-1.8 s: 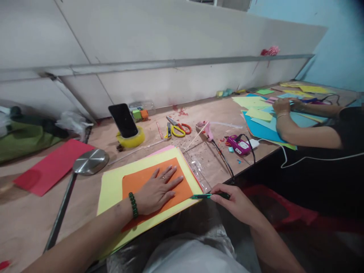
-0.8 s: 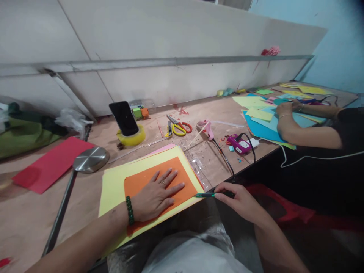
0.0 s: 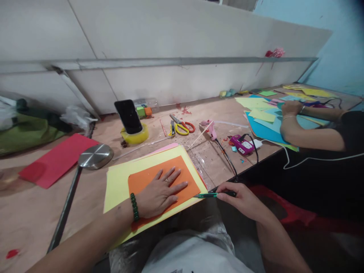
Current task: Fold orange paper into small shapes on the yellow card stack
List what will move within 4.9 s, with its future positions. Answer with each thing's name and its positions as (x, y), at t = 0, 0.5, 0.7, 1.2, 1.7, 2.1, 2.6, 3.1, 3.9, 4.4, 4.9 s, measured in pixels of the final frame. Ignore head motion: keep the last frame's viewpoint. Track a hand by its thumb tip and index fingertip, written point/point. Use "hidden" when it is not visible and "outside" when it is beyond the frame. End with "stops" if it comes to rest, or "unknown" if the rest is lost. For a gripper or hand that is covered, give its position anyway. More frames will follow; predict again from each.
green utility knife: (215, 195) (209, 199) (206, 201) (199, 208) (197, 210) (189, 216) (183, 223) (175, 229) (165, 234) (148, 243) (200, 169)
right hand: (215, 193)/(216, 197) (212, 197)/(213, 201) (210, 199)/(211, 203) (205, 203)/(205, 208) (204, 203)/(203, 206) (201, 207)/(200, 210) (198, 210)/(197, 214) (191, 215)/(190, 218) (184, 220)/(184, 223) (170, 229)/(168, 233) (216, 170)/(212, 165)

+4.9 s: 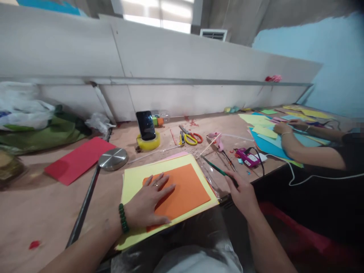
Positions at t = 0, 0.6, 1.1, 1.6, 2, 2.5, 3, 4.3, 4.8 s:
orange paper sheet: (175, 194) (172, 191) (171, 193) (187, 189) (172, 194) (176, 187) (181, 178) (169, 189) (169, 188)
left hand: (171, 224)/(175, 186) (164, 196)/(161, 175) (153, 179)/(152, 179) unknown
right hand: (226, 178)/(222, 173) (196, 212)/(191, 189) (195, 211)/(190, 189) (216, 185)/(209, 185) (191, 204)/(189, 209) (192, 189)/(190, 182) (198, 177)/(196, 166) (176, 182)/(179, 174) (171, 179)/(181, 176)

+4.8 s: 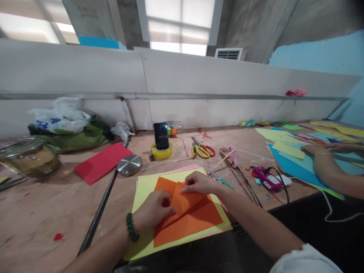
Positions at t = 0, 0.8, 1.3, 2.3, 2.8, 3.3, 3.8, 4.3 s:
orange paper sheet: (179, 202) (170, 228) (169, 227) (187, 210) stops
left hand: (172, 206)/(168, 204) (182, 210)/(175, 211) (184, 209)/(179, 213) (190, 192)/(180, 202) (192, 197)/(184, 202) (192, 196)/(184, 202) (190, 197)/(184, 204) (189, 195)/(181, 203)
right hand: (182, 192)/(192, 190) (188, 209)/(185, 198) (187, 209)/(184, 196) (203, 181)/(206, 168) (205, 183)/(215, 168) (204, 183)/(214, 169) (215, 177)/(222, 163) (220, 178)/(225, 164)

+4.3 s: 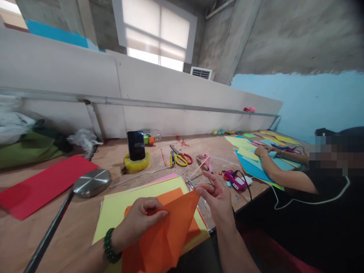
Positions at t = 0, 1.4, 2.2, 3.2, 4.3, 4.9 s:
orange paper sheet: (165, 231) (163, 232) (163, 238) (149, 241) stops
left hand: (167, 210)/(158, 221) (166, 213)/(156, 221) (167, 217)/(160, 223) (159, 214)/(145, 220) (149, 211)/(141, 217) (158, 216)/(170, 216)
right hand: (197, 187)/(201, 173) (201, 190)/(205, 176) (198, 189)/(202, 176) (187, 194)/(188, 181) (182, 209)/(171, 209) (182, 210)/(171, 210)

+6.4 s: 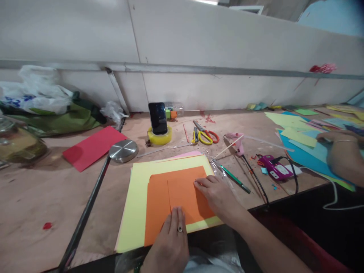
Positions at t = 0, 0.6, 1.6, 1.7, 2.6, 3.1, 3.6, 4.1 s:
orange paper sheet: (172, 202) (173, 203) (166, 186) (163, 181) (176, 206) (176, 195) (179, 192) (176, 192)
left hand: (179, 235)/(185, 214) (166, 253)/(176, 227) (146, 216)/(126, 187) (146, 212)/(136, 184) (163, 230)/(169, 210) (165, 198)/(166, 200) (162, 195)/(163, 178) (163, 193)/(162, 174)
right hand: (204, 189)/(193, 187) (204, 190)/(195, 188) (199, 192)/(213, 179) (202, 193)/(214, 182) (197, 206)/(190, 207) (193, 201)/(198, 207) (194, 199)/(197, 178) (194, 197)/(195, 180)

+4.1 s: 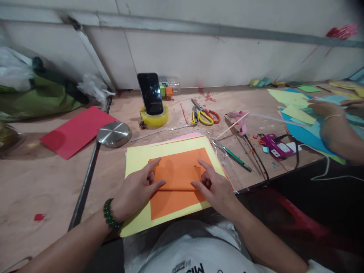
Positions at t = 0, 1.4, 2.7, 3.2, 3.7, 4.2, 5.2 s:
green utility knife: (235, 158) (235, 158) (235, 158) (235, 158) (231, 155) (243, 159) (230, 194)
orange paper sheet: (177, 174) (177, 174) (174, 177) (177, 178) (189, 184) stops
left hand: (162, 177)/(160, 158) (157, 182)/(168, 169) (156, 197)/(170, 190) (164, 195)/(163, 194) (186, 192)/(177, 171) (182, 176)/(175, 178) (181, 174)/(181, 171)
right hand: (196, 179)/(196, 162) (195, 179)/(191, 168) (188, 199)/(181, 191) (204, 197)/(199, 195) (236, 159)/(235, 156) (254, 167)/(247, 168) (237, 195)/(230, 195)

